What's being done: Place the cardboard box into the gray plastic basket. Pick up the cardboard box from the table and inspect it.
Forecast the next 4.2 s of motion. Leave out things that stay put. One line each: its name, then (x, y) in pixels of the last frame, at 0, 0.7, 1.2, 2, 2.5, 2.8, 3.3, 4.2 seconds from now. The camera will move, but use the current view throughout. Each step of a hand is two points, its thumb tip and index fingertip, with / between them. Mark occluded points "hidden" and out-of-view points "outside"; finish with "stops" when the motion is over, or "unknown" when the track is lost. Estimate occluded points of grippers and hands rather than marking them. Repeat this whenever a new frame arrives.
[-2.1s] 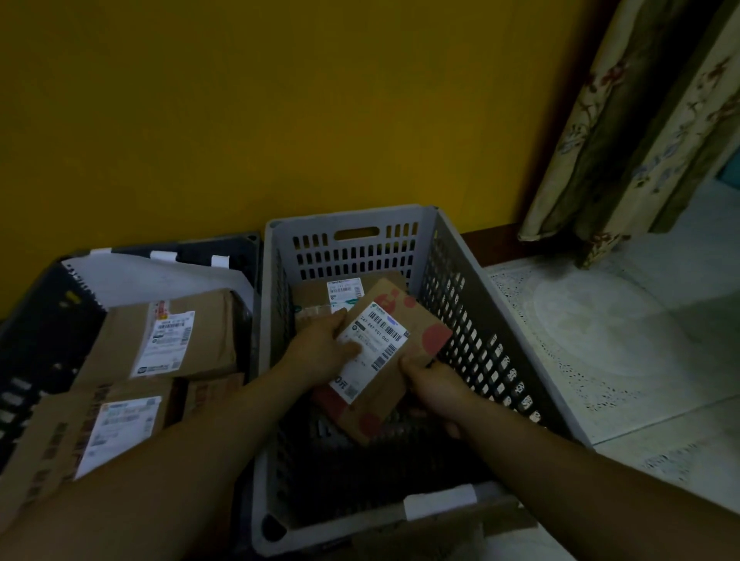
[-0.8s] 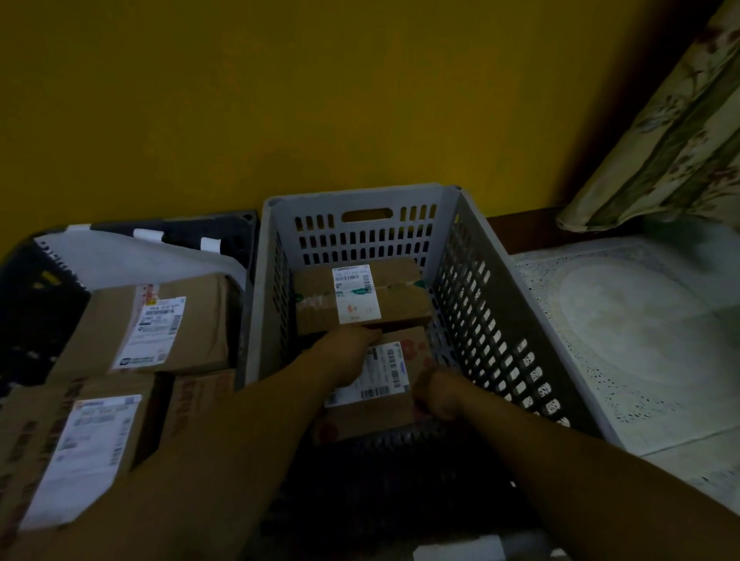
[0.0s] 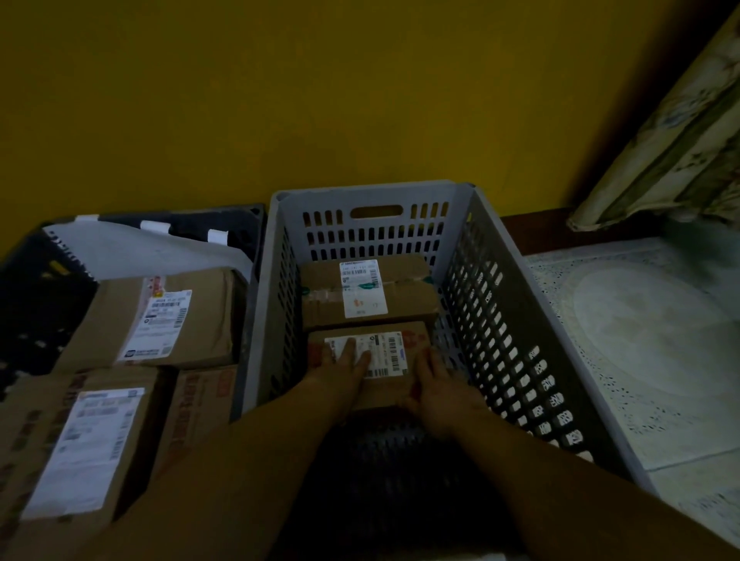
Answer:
left hand: (343, 419)/(366, 348) (322, 334)/(326, 272) unknown
right hand: (398, 395)/(419, 348) (400, 307)/(429, 299) unknown

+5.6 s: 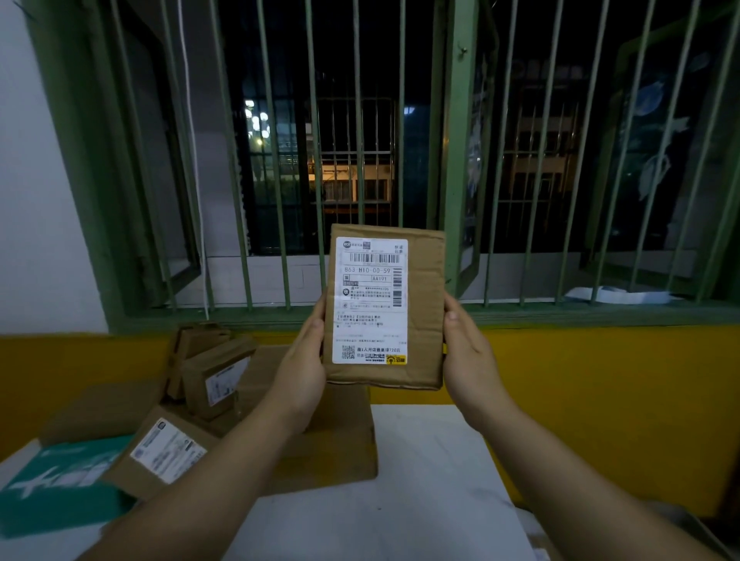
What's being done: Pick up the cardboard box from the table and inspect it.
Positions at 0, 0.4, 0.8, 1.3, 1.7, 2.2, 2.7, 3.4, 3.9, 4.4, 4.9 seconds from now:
cardboard box with yellow-cornered label: (385, 307) (389, 322) (377, 314) (380, 310) (377, 313) (373, 331) (373, 328) (373, 321) (373, 321) (375, 324) (371, 331)
left hand: (317, 308)/(331, 284) (321, 324)/(338, 294) (320, 314)/(332, 311) (308, 310)/(332, 308) (305, 311)/(330, 310) (316, 307)/(318, 279) (314, 313)/(319, 299) (321, 317)/(333, 302) (299, 305)/(327, 300) (293, 306)/(331, 310) (317, 318)/(319, 314)
right hand: (446, 306)/(425, 281) (450, 295)/(429, 285) (428, 308)/(422, 318) (447, 302)/(425, 312) (440, 305)/(420, 313) (429, 306)/(411, 290) (422, 314)/(423, 307) (427, 312)/(416, 295) (443, 304)/(409, 297) (443, 308)/(411, 305) (425, 317)/(416, 327)

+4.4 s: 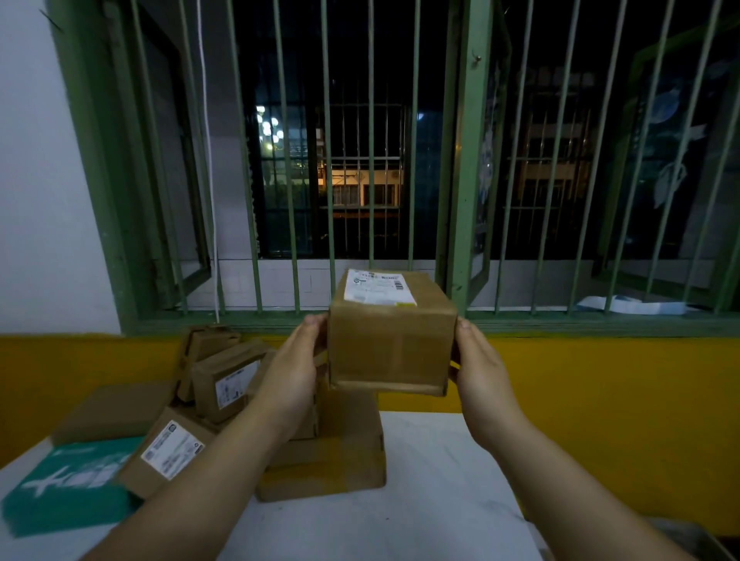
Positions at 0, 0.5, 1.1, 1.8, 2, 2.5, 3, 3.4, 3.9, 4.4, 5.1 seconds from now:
cardboard box with yellow-cornered label: (391, 332) (387, 338) (393, 336) (381, 328) (378, 330) (384, 323) (379, 313) stops
left hand: (309, 312)/(346, 317) (332, 325)/(334, 321) (346, 328)/(347, 316) (320, 313)/(357, 324) (322, 314)/(356, 320) (328, 325)/(328, 305) (317, 315)/(329, 301) (310, 320)/(338, 317) (346, 325)/(342, 304) (328, 323)/(355, 313) (323, 327)/(321, 302)
right hand: (459, 316)/(426, 313) (441, 325)/(432, 336) (417, 331)/(433, 305) (432, 321)/(420, 297) (421, 325)/(416, 299) (426, 328)/(435, 305) (437, 317)/(429, 295) (431, 321)/(427, 296) (417, 331)/(418, 315) (422, 331)/(413, 310) (408, 339)/(443, 307)

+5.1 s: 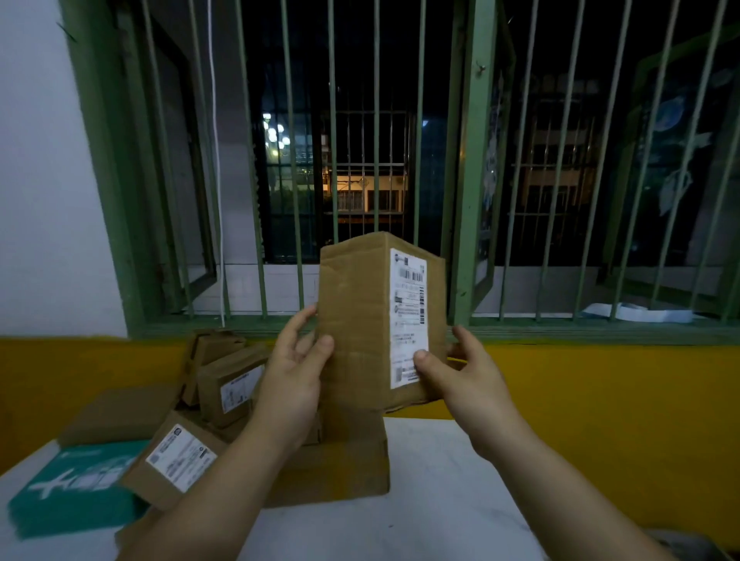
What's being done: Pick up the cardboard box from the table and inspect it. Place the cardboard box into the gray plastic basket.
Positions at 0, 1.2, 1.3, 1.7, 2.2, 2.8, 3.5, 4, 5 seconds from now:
cardboard box with yellow-cornered label: (382, 322) (442, 356) (472, 373) (734, 427) outside outside outside outside outside
left hand: (329, 333)/(327, 308) (389, 361)/(401, 345) (419, 378)/(433, 363) (654, 414)/(662, 398) outside outside outside outside outside
right hand: (413, 345)/(447, 313) (490, 364)/(484, 339) (530, 392)/(514, 358) outside outside outside outside outside outside

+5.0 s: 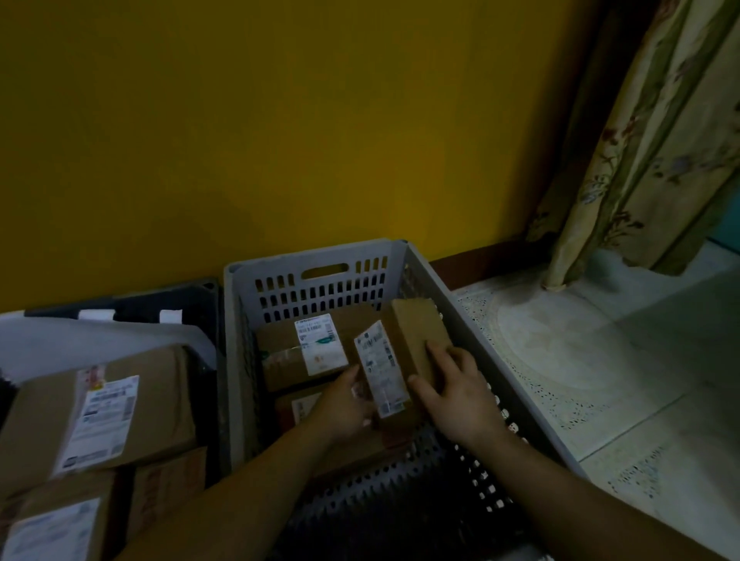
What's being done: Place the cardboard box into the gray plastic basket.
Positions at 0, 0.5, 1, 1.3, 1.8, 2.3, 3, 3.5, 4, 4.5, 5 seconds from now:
cardboard box with yellow-cornered label: (407, 362) (419, 359) (423, 366) (424, 389) (416, 390) stops
left hand: (382, 403)/(378, 367) (351, 470)/(353, 407) (340, 463)/(339, 409) (336, 468)/(338, 410) (336, 469)/(343, 411) (357, 466)/(347, 399) (342, 469)/(345, 404) (343, 465)/(345, 400) (346, 463)/(342, 398) (373, 431)/(349, 379) (348, 374)/(312, 316)
right hand: (408, 373)/(427, 337) (402, 385)/(416, 349) (403, 394)/(422, 359) (404, 404)/(429, 377) (392, 420)/(408, 378) (373, 422)/(391, 374) (377, 423)/(389, 376) (371, 421)/(387, 376) (372, 415)/(386, 372) (366, 410)/(378, 368) (373, 350)/(402, 305)

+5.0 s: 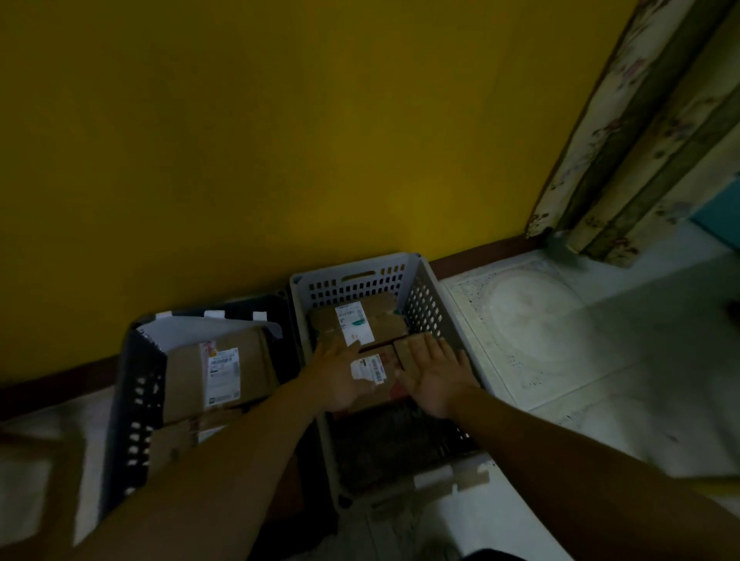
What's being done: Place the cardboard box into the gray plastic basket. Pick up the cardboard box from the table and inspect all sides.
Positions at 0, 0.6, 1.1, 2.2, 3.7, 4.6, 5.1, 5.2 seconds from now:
left hand: (382, 383)/(358, 338) (93, 458)/(116, 345) unknown
right hand: (394, 367)/(412, 334) (364, 380)/(429, 284) unknown

